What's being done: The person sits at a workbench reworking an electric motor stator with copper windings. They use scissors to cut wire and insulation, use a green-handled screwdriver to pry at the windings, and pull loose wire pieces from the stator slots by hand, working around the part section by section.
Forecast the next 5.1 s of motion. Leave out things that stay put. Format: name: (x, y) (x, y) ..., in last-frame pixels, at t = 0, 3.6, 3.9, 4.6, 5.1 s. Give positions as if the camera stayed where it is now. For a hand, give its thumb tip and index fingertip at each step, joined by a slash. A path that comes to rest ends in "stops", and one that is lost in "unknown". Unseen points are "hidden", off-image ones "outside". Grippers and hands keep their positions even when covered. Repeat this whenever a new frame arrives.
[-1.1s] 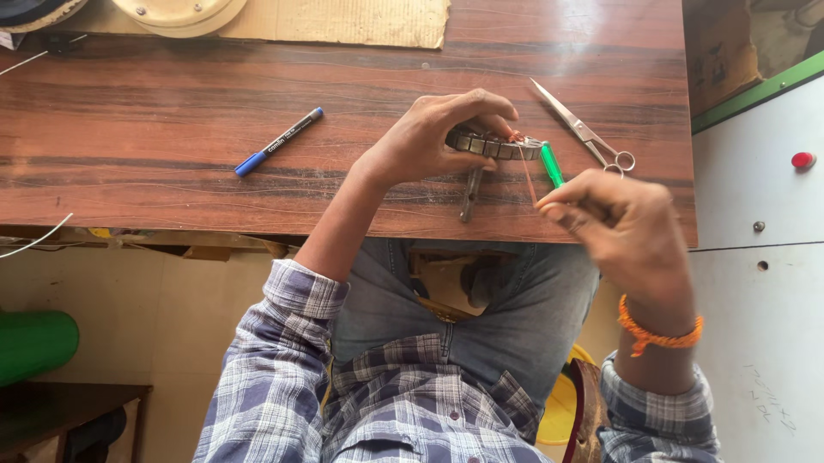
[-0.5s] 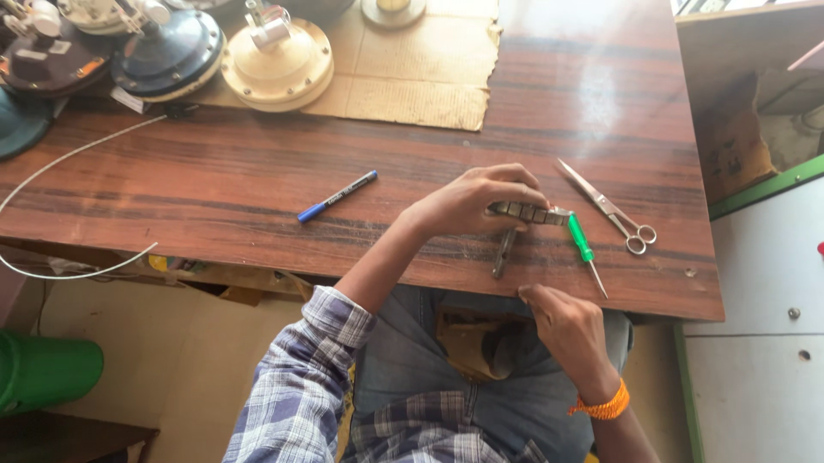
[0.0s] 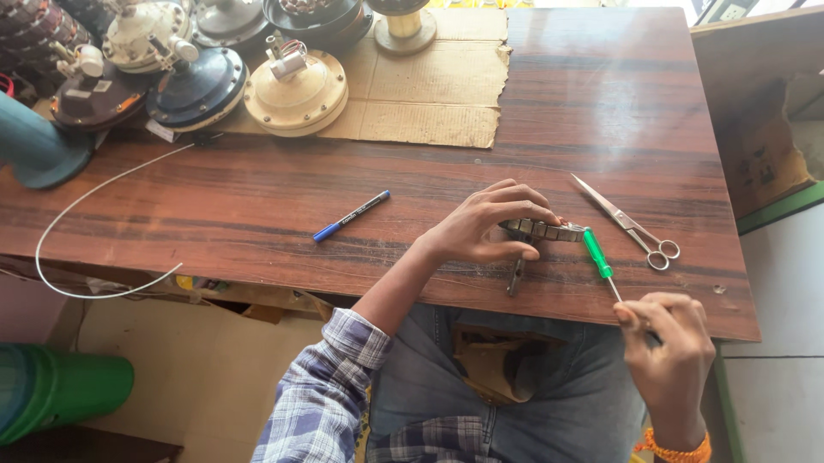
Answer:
motor stator with copper windings: (541, 230) (542, 193) (542, 193) (555, 198) (560, 200)
green-handled screwdriver: (601, 262) (602, 245) (681, 239) (631, 257) (610, 252)
right hand: (615, 308)/(625, 301) (586, 239)/(600, 221) (677, 257)/(688, 230) (617, 250)/(658, 244) (567, 237)/(588, 220)

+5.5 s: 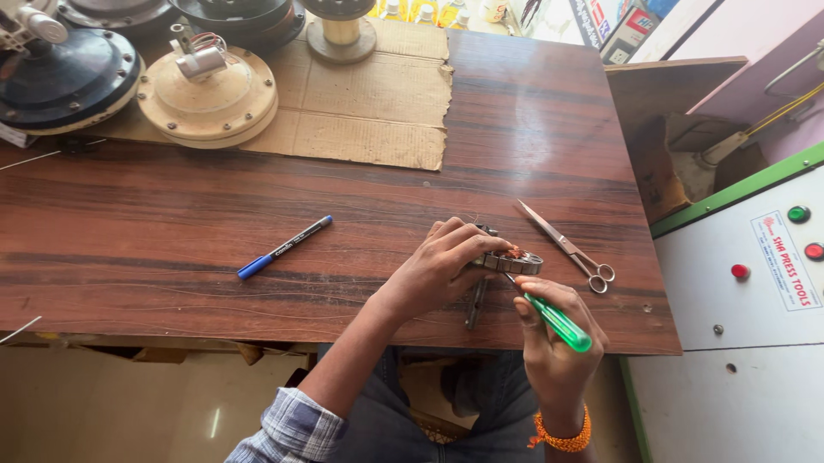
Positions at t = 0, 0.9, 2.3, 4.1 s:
green-handled screwdriver: (550, 316) (584, 313) (554, 314) (516, 251)
left hand: (495, 278)/(511, 244) (488, 285)/(501, 221) (492, 284)/(510, 252) unknown
right hand: (517, 298)/(528, 283) (564, 304)/(565, 288) (529, 298)/(536, 286) outside

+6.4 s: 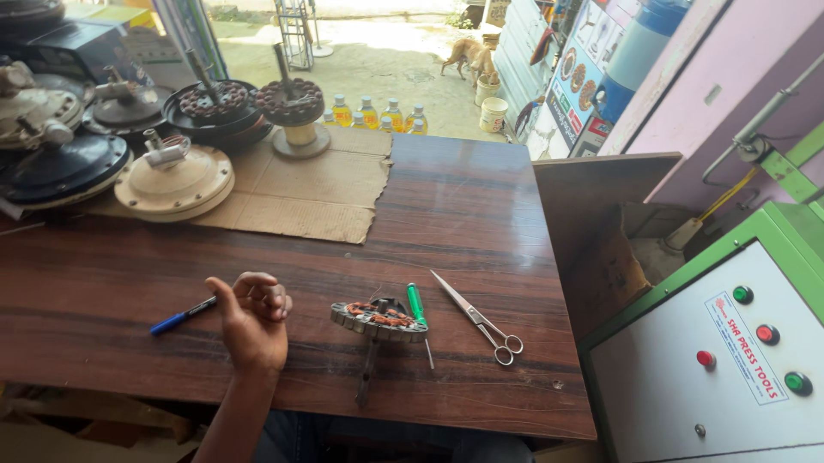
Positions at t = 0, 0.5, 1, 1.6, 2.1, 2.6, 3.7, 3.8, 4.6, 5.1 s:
steel scissors: (475, 316) (475, 316) (475, 316) (475, 316) (530, 421) outside outside outside outside outside
left hand: (193, 267)/(270, 272) (385, 441)/(396, 448) outside outside (395, 420)/(408, 445) outside outside outside outside outside

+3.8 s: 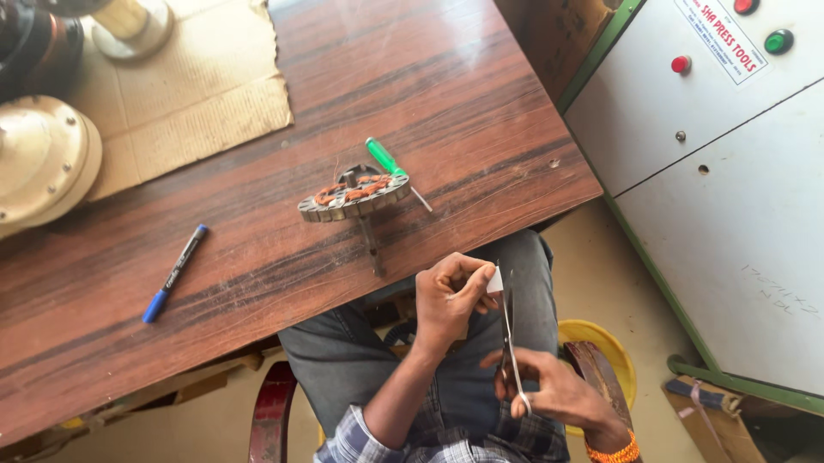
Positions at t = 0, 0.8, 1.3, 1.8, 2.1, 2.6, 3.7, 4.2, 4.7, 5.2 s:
steel scissors: (509, 334) (508, 335) (503, 331) (625, 334) (571, 316) (554, 317) (503, 353) stops
small white insulation paper piece: (494, 280) (499, 300) (490, 296) (494, 317) (507, 341) hidden (480, 306) stops
left hand: (489, 269)/(490, 273) (494, 285)/(493, 290) (483, 281)/(486, 288) (500, 328)/(509, 285) (509, 343)/(520, 284) (518, 323)/(514, 316) (473, 295)/(476, 296) stops
right hand: (506, 414)/(484, 368) (512, 409)/(490, 370) (501, 399)/(489, 371) (549, 355)/(548, 321) (513, 337)/(514, 318) (514, 311)/(476, 287) (513, 420)/(487, 384) (507, 418)/(487, 384) stops

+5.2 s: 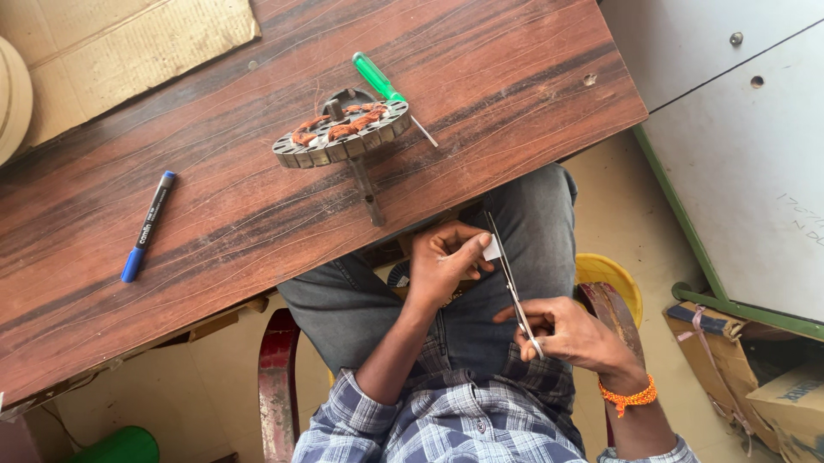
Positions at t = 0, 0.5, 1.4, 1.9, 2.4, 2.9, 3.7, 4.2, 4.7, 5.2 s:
steel scissors: (512, 288) (515, 279) (645, 280) (600, 258) (513, 296) (522, 294) (515, 294) (588, 232) (525, 86) (525, 86)
small white insulation paper piece: (492, 248) (490, 243) (536, 278) (525, 276) (499, 242) (489, 245) (491, 246) (476, 231) (503, 264) (459, 245)
left hand: (484, 237)/(487, 238) (486, 228)/(490, 229) (519, 266)/(524, 267) (513, 274)/(521, 266) (483, 242)/(489, 239) (477, 246)/(481, 245) (478, 245)/(483, 245) (467, 236)/(478, 234) (492, 261)/(495, 253) (450, 249)/(452, 246)
right hand: (517, 357)/(499, 326) (525, 346)/(507, 322) (553, 289)/(567, 261) (549, 299)/(546, 278) (526, 354)/(502, 323) (533, 363)/(512, 330) (534, 353)/(514, 332) (588, 287)/(571, 257) (564, 128)/(558, 107) (466, 246)/(463, 234)

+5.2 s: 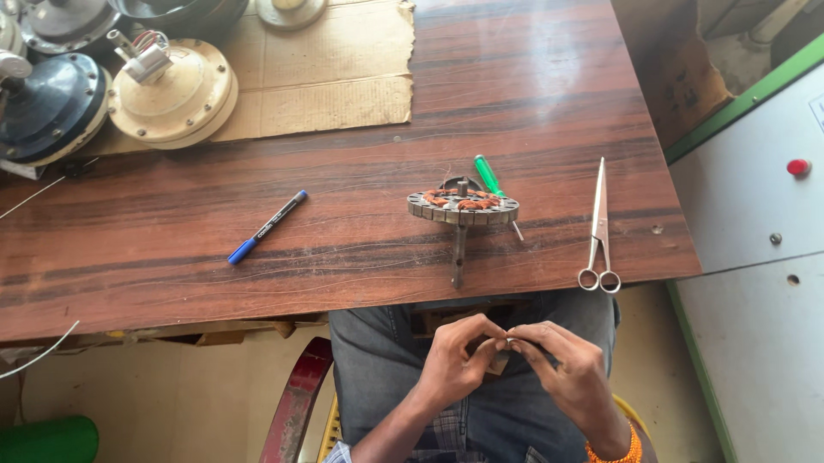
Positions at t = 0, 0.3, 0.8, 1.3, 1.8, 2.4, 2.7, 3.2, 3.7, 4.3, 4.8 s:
small white insulation paper piece: (509, 340) (509, 346) (506, 336) hidden hidden (485, 331) (486, 334) (478, 355) (479, 344) (480, 335) (477, 337)
left hand: (498, 341)/(501, 338) (502, 343)/(503, 339) (503, 331)/(504, 325) (500, 312)/(491, 303) (509, 322)/(508, 316) (480, 333)/(485, 331) (479, 339)/(482, 337) (473, 353)/(475, 350) (471, 345)/(473, 342) (474, 338)/(474, 332) (469, 338)/(472, 330)
right hand: (516, 342)/(516, 331) (517, 352)/(519, 344) (509, 337)/(508, 321) (498, 324)/(498, 311) (506, 311)/(504, 299) (494, 333)/(493, 320) (496, 339)/(493, 324) (485, 366)/(487, 357) (488, 356)/(488, 342) (480, 329)/(476, 322) (473, 334)/(470, 325)

